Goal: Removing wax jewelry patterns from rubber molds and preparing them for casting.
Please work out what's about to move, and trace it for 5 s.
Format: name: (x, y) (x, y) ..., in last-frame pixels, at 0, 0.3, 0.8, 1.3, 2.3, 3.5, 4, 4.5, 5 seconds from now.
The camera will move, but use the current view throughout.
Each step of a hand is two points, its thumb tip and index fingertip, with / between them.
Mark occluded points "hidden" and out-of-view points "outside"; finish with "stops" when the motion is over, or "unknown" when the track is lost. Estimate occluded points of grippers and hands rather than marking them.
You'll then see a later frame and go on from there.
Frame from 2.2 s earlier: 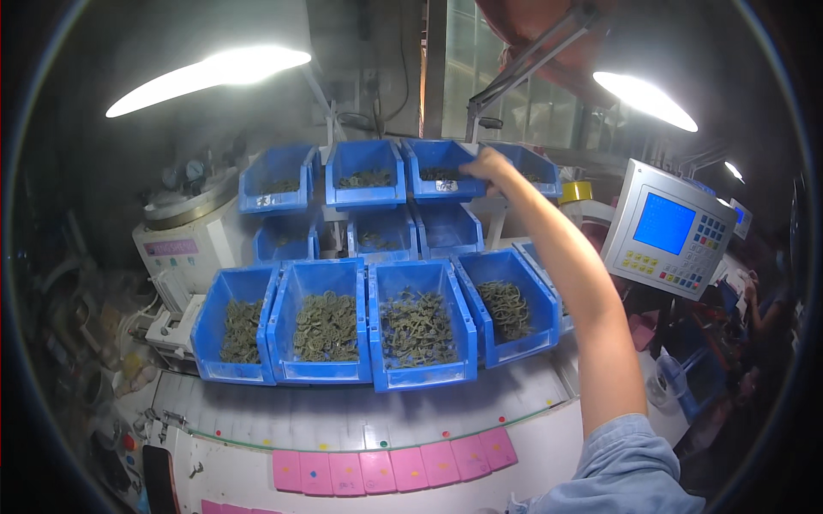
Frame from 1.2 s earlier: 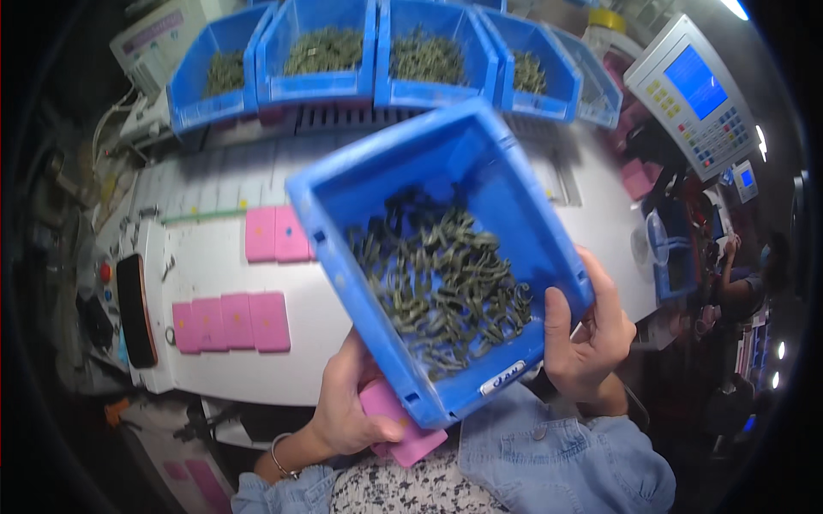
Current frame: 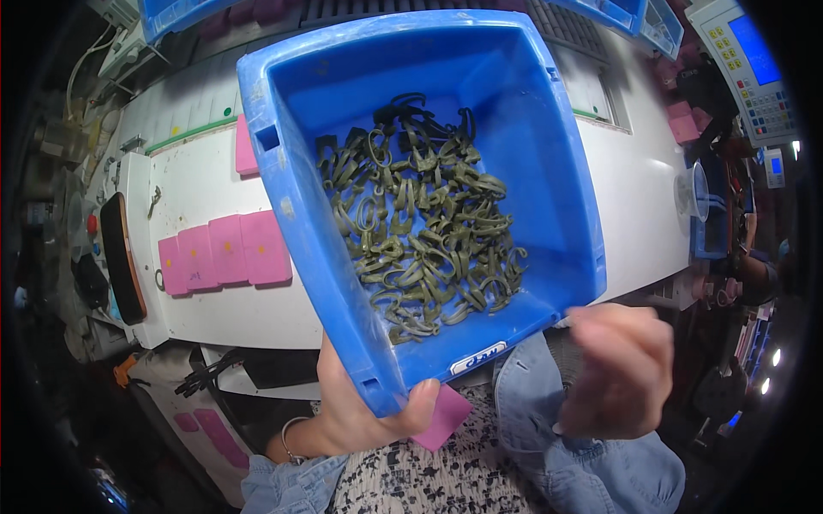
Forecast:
blue plastic bin of wax patterns: (424, 212) (426, 204) (426, 209) (414, 203) (418, 209) (474, 219) (446, 220) (419, 208) (426, 189)
green wax ring pattern: hidden hidden hidden (475, 302) (482, 333) hidden (686, 300) (657, 110) hidden
pink rubber mold: (438, 415) (435, 406) (428, 402) (427, 407) (431, 409) (443, 407) (438, 409) (412, 358) (422, 366)
left hand: (431, 385)/(377, 312) (432, 377)/(374, 286) (421, 366)/(370, 280) (416, 373)/(369, 294) (410, 374)/(359, 302) (441, 369)/(402, 277) (421, 375)/(377, 288) (400, 317)/(375, 254) (407, 299)/(385, 245)
right hand: (580, 347)/(589, 316) (525, 345)/(501, 301) (501, 346)/(481, 304) (500, 345)/(483, 321) (480, 382)/(502, 332) (465, 302)/(465, 284) (694, 279)/(698, 262) (662, 93)/(661, 90) unknown

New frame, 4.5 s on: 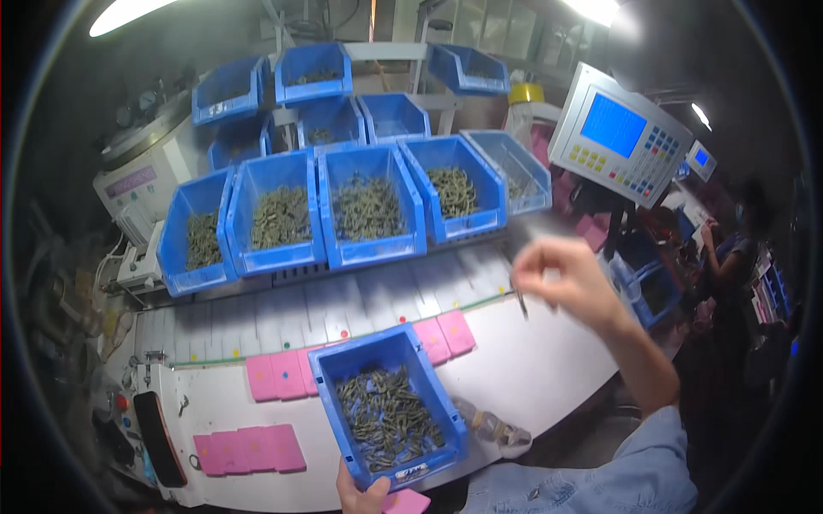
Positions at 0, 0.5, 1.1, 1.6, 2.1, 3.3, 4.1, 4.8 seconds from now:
blue plastic bin of wax patterns: (386, 409) (384, 396) (383, 362) (446, 47) (403, 58) (393, 62) hidden hidden
pink rubber mold: (405, 502) (408, 504) (413, 506) (404, 481) hidden hidden outside (402, 485)
white cloth powder pouch: (491, 427) (491, 427) (491, 427) (491, 427) (491, 427) (491, 427) (491, 427) (448, 462)
left hand: (387, 478)/(363, 442) (389, 467)/(368, 436) (405, 474)/(374, 419) (376, 457)/(401, 423) (364, 447)/(387, 415) (358, 435)/(390, 421) outside/(394, 444) (360, 467)/(394, 456)
right hand: (520, 281)/(520, 277) (517, 59)/(503, 53) (463, 444)/(446, 434) (460, 84)/(453, 60) (412, 76)/(408, 65) (407, 87)/(400, 71) (414, 464)/(414, 486) (477, 470)/(445, 446)

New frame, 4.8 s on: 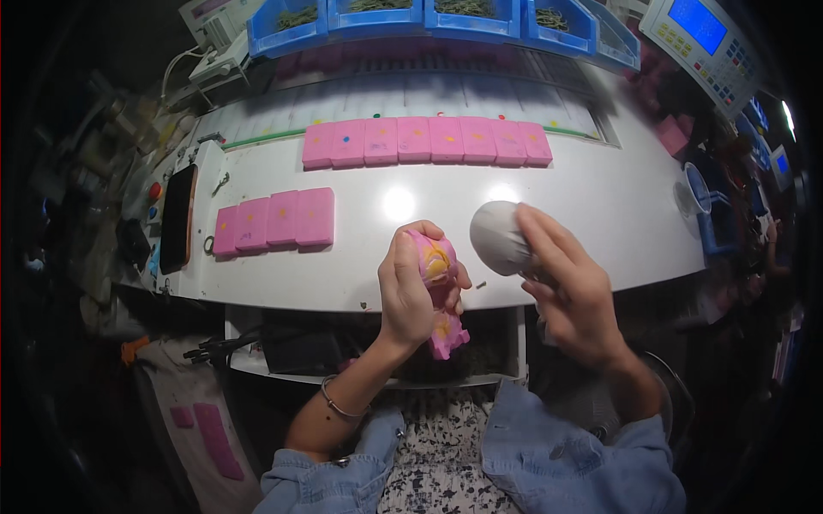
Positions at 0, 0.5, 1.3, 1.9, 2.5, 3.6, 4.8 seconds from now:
pink rubber mold: (438, 280) (466, 261) (468, 277) (459, 297) (426, 247) (499, 292) (311, 159)
white cloth powder pouch: (507, 242) (489, 245) (486, 251) (472, 261) (458, 290) (542, 264) (542, 264)
left hand: (398, 232)/(441, 237) (425, 215)/(463, 220) (424, 212)/(463, 212) (418, 216)/(456, 218) (392, 233)/(423, 199) (437, 275)/(457, 281) (336, 167)/(386, 201)
right hand: (529, 290)/(507, 223) (510, 291)/(508, 230) (507, 301)/(492, 246) (505, 298)/(474, 261) (501, 341)/(460, 279) (483, 276)/(498, 236) (409, 205)/(413, 167)

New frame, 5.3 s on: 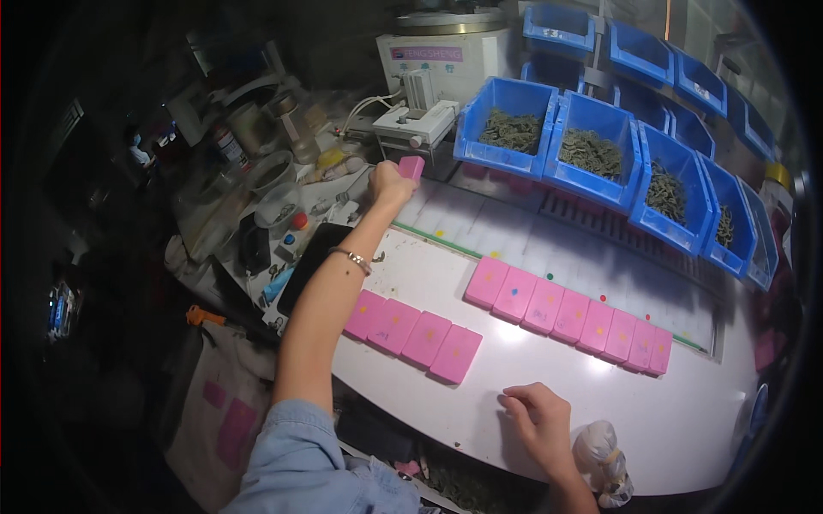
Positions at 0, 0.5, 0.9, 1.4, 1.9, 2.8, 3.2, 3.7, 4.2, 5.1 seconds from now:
pink rubber mold: (410, 168) (396, 176) (417, 215) hidden hidden hidden hidden hidden hidden hidden
pink rubber mold: (455, 353) (457, 347) (519, 390) (550, 432) (533, 428) (516, 444) (515, 444) (527, 428) (505, 471) (515, 489)
green wax ring pattern: hidden hidden hidden hidden (540, 408) (525, 441) (525, 437) (534, 436) (539, 452) (549, 458)
left hand: (422, 181)/(411, 178) (454, 182)/(432, 165) (542, 386)/(540, 388) (545, 405)/(559, 431) (523, 378)/(563, 405) (526, 401)/(522, 450) (528, 395)/(531, 445) (528, 401)/(523, 444) (526, 459)/(541, 442) (536, 485)/(549, 461)
right hand: (511, 401)/(510, 395) (461, 383)/(481, 322) (502, 421)/(548, 357) (546, 456)/(573, 410) (496, 485)/(500, 483) (527, 447)/(537, 442) (522, 446)/(537, 438) (529, 443)/(538, 439) (547, 464)/(547, 448) (561, 470)/(576, 467)

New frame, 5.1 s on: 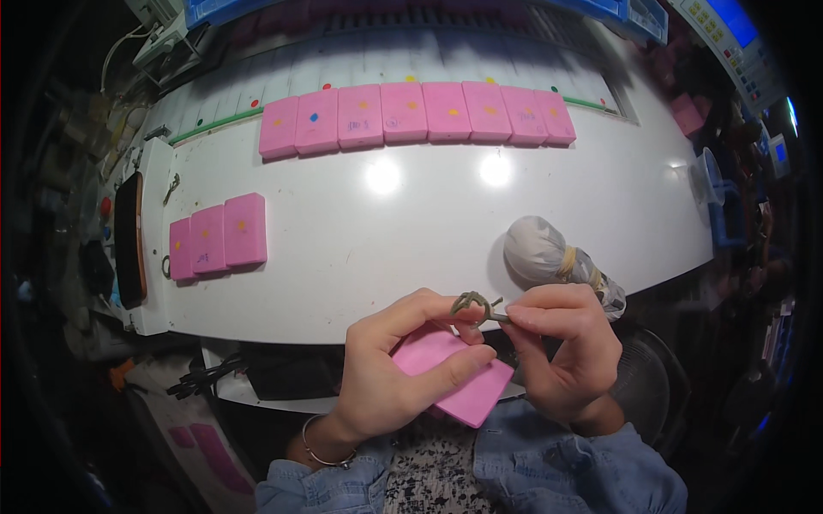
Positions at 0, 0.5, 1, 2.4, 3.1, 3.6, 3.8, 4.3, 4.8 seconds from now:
pink rubber mold: (455, 373) (461, 372) (460, 384) (439, 385) (432, 386) (433, 389) (432, 391) (433, 393) (443, 415)
green wax ring pattern: (475, 307) (458, 320) (477, 345) (484, 342) (471, 337) (469, 342) (472, 342) (471, 345) (493, 358)
left hand: (483, 353)/(479, 310) (477, 339)/(478, 323) (486, 355)/(488, 341) (451, 349)/(456, 332) (437, 344)/(448, 323) (439, 350)/(450, 327) (445, 352)/(457, 330) (441, 352)/(454, 336) (448, 370)/(460, 356)
right hand: (506, 316)/(524, 305) (501, 337)/(514, 310) (508, 350)/(503, 358) (504, 366)/(507, 349) (489, 362)/(497, 346) (488, 368)/(491, 353) (488, 370)/(494, 353) (486, 370)/(489, 355) (509, 350)/(518, 332)

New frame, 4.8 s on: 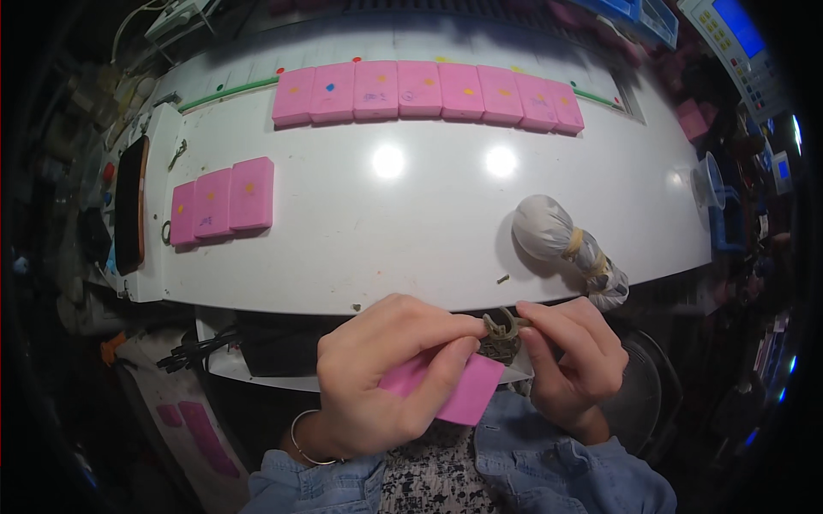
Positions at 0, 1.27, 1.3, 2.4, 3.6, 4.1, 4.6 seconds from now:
pink rubber mold: (450, 385) (429, 394) (428, 396) (437, 408) (432, 251) (491, 289) (438, 214)
green wax ring pattern: (502, 328) (493, 351) (492, 352) (507, 375) (616, 33) (635, 111) hidden
left hand: (457, 338)/(470, 322) (437, 350)/(451, 340) (437, 352)/(452, 342) (465, 372)/(479, 364) (391, 147)/(436, 173) (490, 190)/(492, 174) (368, 140)/(427, 150)
right hand: (516, 324)/(528, 302) (543, 351)/(534, 317) (543, 352)/(534, 318) (553, 353)/(548, 327) (642, 63)/(635, 58) (679, 134)/(681, 98) unknown

